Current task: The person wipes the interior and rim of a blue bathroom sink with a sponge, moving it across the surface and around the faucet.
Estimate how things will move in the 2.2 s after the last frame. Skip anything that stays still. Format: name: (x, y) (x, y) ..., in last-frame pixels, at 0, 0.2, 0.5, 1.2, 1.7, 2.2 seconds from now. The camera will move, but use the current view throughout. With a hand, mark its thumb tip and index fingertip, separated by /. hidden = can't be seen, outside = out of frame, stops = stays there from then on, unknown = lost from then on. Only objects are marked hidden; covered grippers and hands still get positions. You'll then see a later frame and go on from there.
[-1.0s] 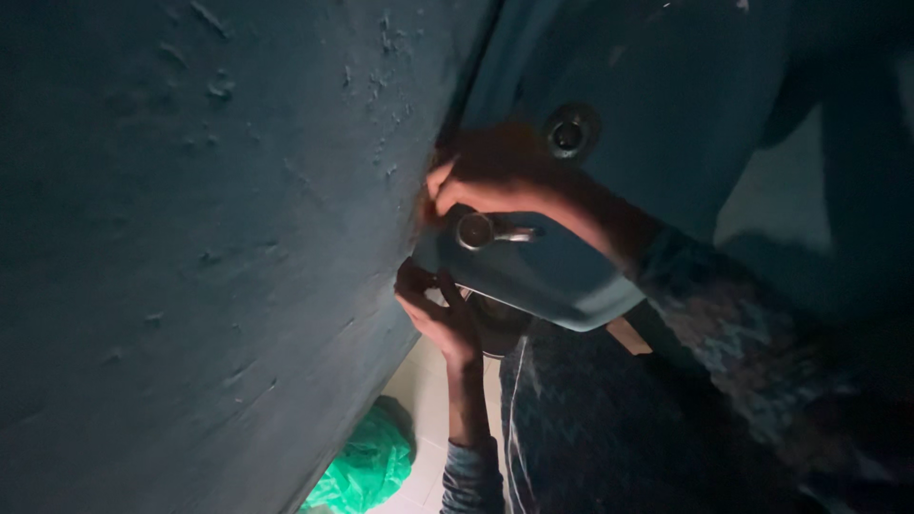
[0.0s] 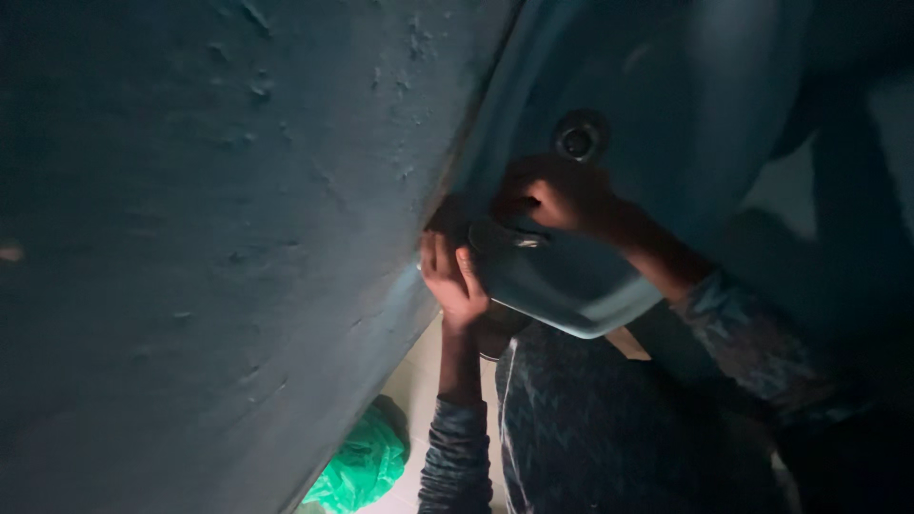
orange sponge: (550, 211) (572, 212) (606, 213) (581, 253) (587, 254) (593, 256)
right hand: (511, 209)/(504, 203) (495, 200)/(492, 190) (508, 220)/(508, 215) (510, 216)/(511, 211) (509, 208)/(507, 195) (533, 230)/(531, 226)

